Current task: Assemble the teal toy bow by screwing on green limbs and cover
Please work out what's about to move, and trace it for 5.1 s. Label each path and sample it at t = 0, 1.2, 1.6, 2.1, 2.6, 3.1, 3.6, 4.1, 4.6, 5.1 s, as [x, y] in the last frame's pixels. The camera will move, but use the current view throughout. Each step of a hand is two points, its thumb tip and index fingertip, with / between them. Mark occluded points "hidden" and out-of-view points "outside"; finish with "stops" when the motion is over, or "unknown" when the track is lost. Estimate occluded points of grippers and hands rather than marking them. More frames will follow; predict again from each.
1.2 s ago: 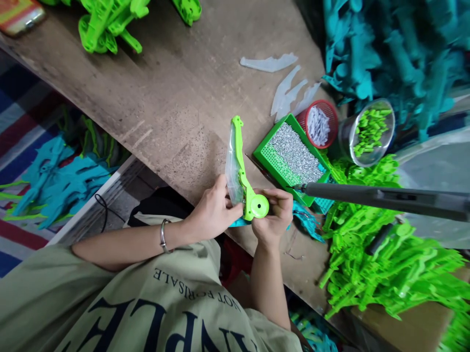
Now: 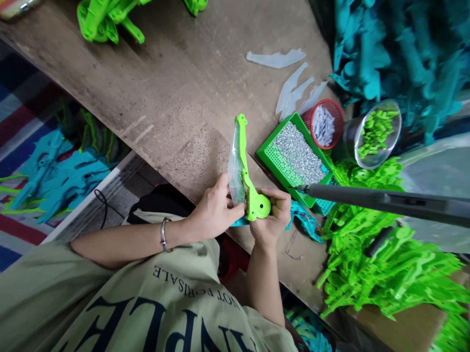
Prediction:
green bow limb with cover and clear blade: [245, 174] [240, 173] [258, 173] [244, 169] [239, 168] [241, 166] [239, 167] [240, 171] stops
teal toy bow body: [294, 211] [306, 217] [319, 228] [308, 217] stops
left hand: [245, 207]/[237, 189] [247, 197]/[236, 177] [259, 189]/[257, 176] [246, 197]/[244, 175] [258, 203]/[237, 174] [249, 213]/[236, 184] [259, 180]/[236, 175] [257, 186]/[236, 172] [249, 211]/[241, 187] [254, 210]/[240, 186]
right hand: [245, 200]/[259, 192] [260, 214]/[268, 185] [285, 211]/[292, 188] [249, 191]/[239, 180] [240, 198]/[233, 190] [246, 205]/[232, 189] [240, 205]/[232, 184] [241, 206]/[248, 186] [264, 137]/[245, 149] [250, 131]/[245, 129]

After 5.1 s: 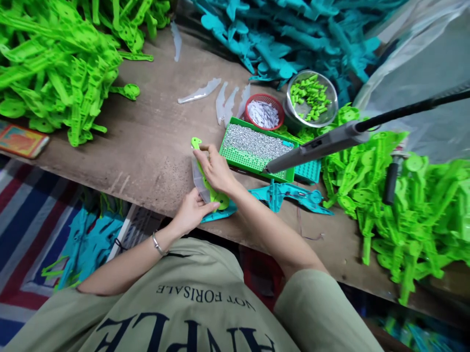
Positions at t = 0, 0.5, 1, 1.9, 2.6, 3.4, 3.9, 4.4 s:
teal toy bow body: [274, 196] [276, 198] [276, 198] [271, 189] [279, 185] [279, 184] [276, 185] [270, 189]
gray hanging electric screwdriver: [314, 150] [314, 150] [314, 150] [314, 150] [297, 132] [282, 125] [282, 121] hidden
left hand: [224, 206]/[213, 192] [221, 196]/[217, 193] [220, 197]/[214, 193] [215, 209]/[207, 181] [219, 208]/[223, 193] [222, 209]/[224, 191] [222, 209]/[223, 193] [222, 208]/[220, 199]
right hand: [194, 150]/[196, 149] [227, 185]/[223, 182] [229, 183]/[227, 178] [279, 180]/[323, 175] [262, 123]/[256, 115] [248, 123]/[248, 121] [234, 128]/[234, 122] unknown

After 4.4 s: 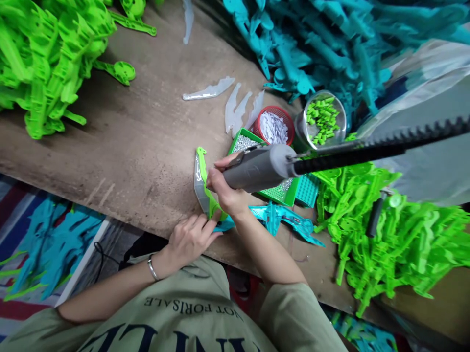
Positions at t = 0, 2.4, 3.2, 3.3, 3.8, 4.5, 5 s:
green bow limb with cover and clear blade: [206, 188] [209, 188] [216, 192] [216, 192] [210, 194] [206, 189] [222, 196]
teal toy bow body: [272, 217] [278, 213] [272, 218] [272, 218] [254, 218] [274, 233] [273, 223]
gray hanging electric screwdriver: hidden [248, 129] [333, 183] [330, 182] [368, 252] [259, 229] [372, 227]
left hand: [218, 229]/[216, 219] [219, 228]/[219, 211] [219, 228]/[209, 199] [219, 229]/[209, 199] [218, 230]/[211, 200] [213, 226]/[211, 208] [228, 227]/[225, 203]

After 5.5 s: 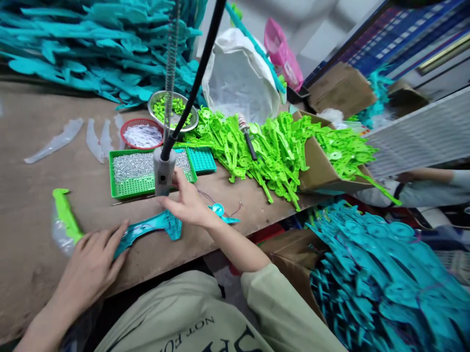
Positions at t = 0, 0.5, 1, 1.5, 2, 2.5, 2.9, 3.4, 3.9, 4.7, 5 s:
green bow limb with cover and clear blade: [70, 225] outside stops
teal toy bow body: [169, 224] [148, 228] [121, 233] [126, 231] [123, 232] [121, 233] [139, 231] [132, 234] [123, 241] [91, 227] [89, 227]
gray hanging electric screwdriver: [164, 171] [171, 153] stops
green bow limb half: hidden hidden hidden [227, 157] [215, 214] [209, 213] [208, 211] [210, 212] [206, 226] [178, 222] [177, 219]
thin red and blue wire: [228, 210] [228, 210] [228, 210] [228, 210] [228, 210] [228, 210] [203, 206] [207, 206] [205, 194] [174, 206] [163, 209]
left hand: [124, 246]/[131, 219] [122, 250]/[116, 216] [167, 232]/[166, 206] [166, 231]/[167, 205] [156, 230]/[163, 206] [151, 232]/[160, 208] [180, 264]/[198, 250] [190, 239]/[206, 229] [183, 253]/[200, 243] [171, 252]/[173, 221] [174, 250]/[175, 222]
right hand: [157, 199]/[159, 165] [237, 160]/[233, 157] [199, 143]/[193, 143] [229, 161]/[230, 151] [222, 211]/[221, 207] [216, 205]/[210, 202] [221, 210]/[217, 206] [229, 212]/[228, 214] [229, 191]/[229, 191] [187, 217]/[188, 206] [176, 217]/[176, 205]

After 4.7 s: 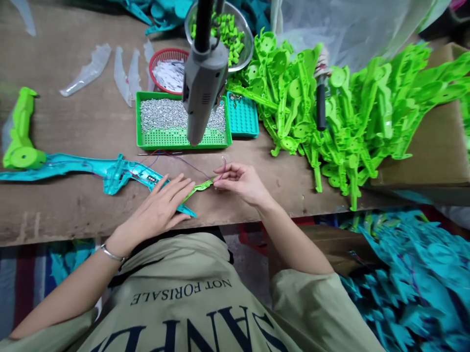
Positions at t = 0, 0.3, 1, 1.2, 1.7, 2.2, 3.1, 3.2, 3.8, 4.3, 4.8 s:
thin red and blue wire: [198, 169] [187, 169] [184, 169] [185, 169] [186, 168] [183, 174] [184, 177] [184, 178] [208, 196] [198, 187] [208, 183]
left hand: [189, 214]/[196, 185] [193, 213]/[198, 186] [199, 197]/[199, 185] [196, 185]/[196, 186] [202, 189]/[198, 181] [202, 200]/[200, 189] [202, 202]/[204, 187] [200, 201]/[204, 187] [192, 182]/[200, 176] [198, 192]/[197, 196] [198, 189]/[207, 185]
right hand: [212, 184]/[215, 173] [200, 181]/[201, 168] [198, 177]/[202, 166] [195, 179]/[200, 169] [199, 177]/[203, 166] [199, 182]/[199, 171] [213, 184]/[199, 174] [212, 187]/[200, 176] [207, 188]/[195, 185] [216, 188]/[211, 178] [212, 181]/[212, 185]

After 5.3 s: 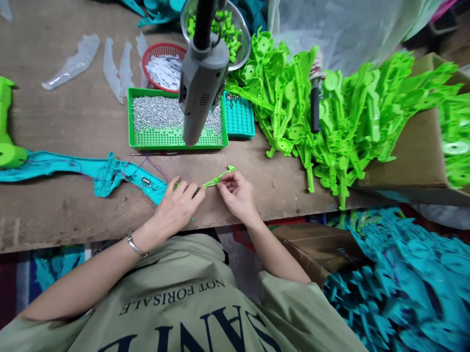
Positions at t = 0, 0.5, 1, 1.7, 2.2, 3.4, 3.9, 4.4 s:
green bow limb half: [210, 183] [212, 182] [211, 182] [211, 183] [210, 182] [197, 190] [191, 191] [190, 191]
thin red and blue wire: [212, 181] [214, 181] [213, 180] [213, 180] [212, 180] [194, 189] [189, 190] [188, 190]
left hand: [194, 197]/[205, 189] [196, 196]/[208, 187] [196, 195]/[208, 186] [196, 195]/[208, 185] [198, 194]/[207, 186] [187, 188]/[185, 192] [177, 193]/[179, 188] [182, 188]/[177, 191]
right hand: [218, 183]/[220, 181] [220, 182]/[223, 177] [223, 178]/[220, 178] [223, 179]/[227, 171] [223, 180]/[223, 174] [202, 190]/[196, 190] [198, 190]/[193, 196] [191, 191]/[194, 195]

